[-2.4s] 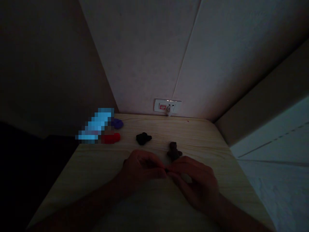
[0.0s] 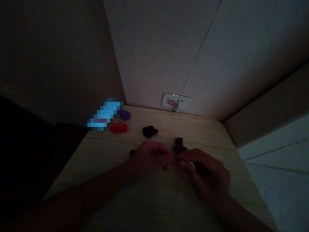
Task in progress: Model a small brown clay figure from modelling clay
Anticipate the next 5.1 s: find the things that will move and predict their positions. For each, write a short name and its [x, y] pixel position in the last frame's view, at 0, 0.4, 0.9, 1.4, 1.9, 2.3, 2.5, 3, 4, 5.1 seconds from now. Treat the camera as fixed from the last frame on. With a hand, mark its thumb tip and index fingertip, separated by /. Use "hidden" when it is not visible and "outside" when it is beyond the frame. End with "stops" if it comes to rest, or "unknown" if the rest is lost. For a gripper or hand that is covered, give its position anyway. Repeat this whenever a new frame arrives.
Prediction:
brown clay figure: [179, 146] [179, 146] [179, 146] [179, 146] [179, 146] [179, 146] [179, 146] [181, 150] [186, 156] [183, 154]
tiny dark clay piece: hidden hidden hidden hidden hidden hidden hidden hidden [188, 133] [177, 128]
left hand: [176, 159]/[171, 161] [175, 158]/[171, 162] [173, 156]/[171, 161] [175, 157]/[174, 163] [177, 159]/[174, 166] [178, 162]/[177, 166] [174, 156]/[175, 160] [177, 171]/[181, 165] [189, 132]/[189, 132] [177, 129]/[176, 126]
right hand: [178, 162]/[178, 161] [181, 158]/[178, 157] [180, 158]/[179, 154] [179, 159]/[176, 157] [175, 165]/[172, 158] [176, 164]/[173, 159] [189, 148]/[189, 146] [189, 131]/[186, 135] [190, 135]/[185, 138] [190, 143]/[185, 134]

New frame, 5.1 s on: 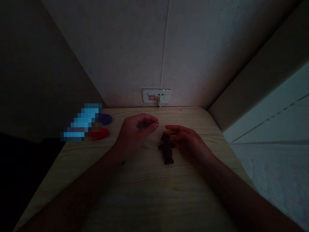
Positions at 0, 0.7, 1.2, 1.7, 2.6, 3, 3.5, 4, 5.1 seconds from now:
tiny dark clay piece: [158, 123] [158, 132] hidden hidden hidden [157, 137] [160, 140] [160, 139] hidden
left hand: [158, 124]/[157, 121] [158, 134]/[161, 130] [158, 136]/[161, 134] [159, 138]/[159, 136] [159, 137]/[159, 133] [162, 141]/[156, 138] [163, 144]/[159, 140] [160, 142]/[163, 138] [157, 135]/[162, 135]

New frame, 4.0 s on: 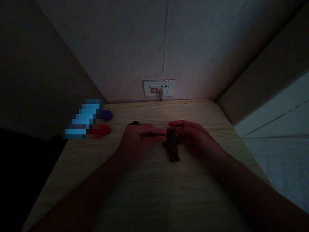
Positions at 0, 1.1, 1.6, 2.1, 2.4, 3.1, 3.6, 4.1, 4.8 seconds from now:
left hand: [165, 138]/[167, 134] [161, 131]/[166, 131] [164, 136]/[167, 135] [165, 138]/[167, 134] [164, 137]/[167, 134] [165, 138]/[166, 135] [163, 136]/[166, 132] stops

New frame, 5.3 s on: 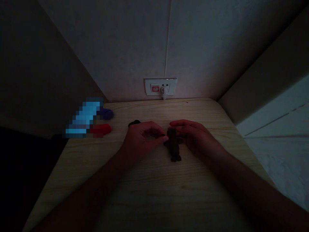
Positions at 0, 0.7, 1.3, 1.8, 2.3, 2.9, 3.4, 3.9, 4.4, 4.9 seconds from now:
left hand: [166, 138]/[165, 136] [164, 136]/[169, 133] [165, 136]/[168, 134] [165, 134]/[169, 131] [163, 129]/[166, 135] [164, 132]/[168, 129] [165, 134]/[166, 134] [165, 134]/[168, 130] [164, 131]/[162, 132] [162, 132]/[165, 131]

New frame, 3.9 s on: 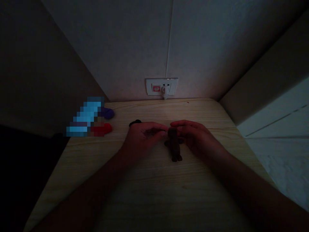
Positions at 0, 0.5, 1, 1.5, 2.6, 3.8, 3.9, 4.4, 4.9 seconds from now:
left hand: [166, 133]/[169, 130] [165, 131]/[163, 132] [163, 132]/[166, 131] [167, 135]/[167, 137] [167, 135]/[169, 133] [164, 133]/[167, 129] [165, 133]/[167, 130] stops

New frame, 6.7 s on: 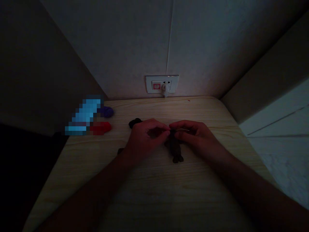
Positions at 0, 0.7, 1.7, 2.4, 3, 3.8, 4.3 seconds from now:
brown clay figure: [174, 146] [172, 142] [170, 140] [171, 146] stops
left hand: [168, 132]/[169, 130] [171, 135]/[170, 125] [169, 135]/[170, 126] [166, 127]/[167, 130] [169, 131]/[169, 138] [166, 131]/[166, 137] [139, 116]/[140, 117]
right hand: [172, 135]/[170, 127] [173, 132]/[174, 124] [172, 136]/[172, 126] [171, 134]/[171, 129] [172, 136]/[167, 134] [176, 135]/[176, 138] [182, 129]/[181, 132]

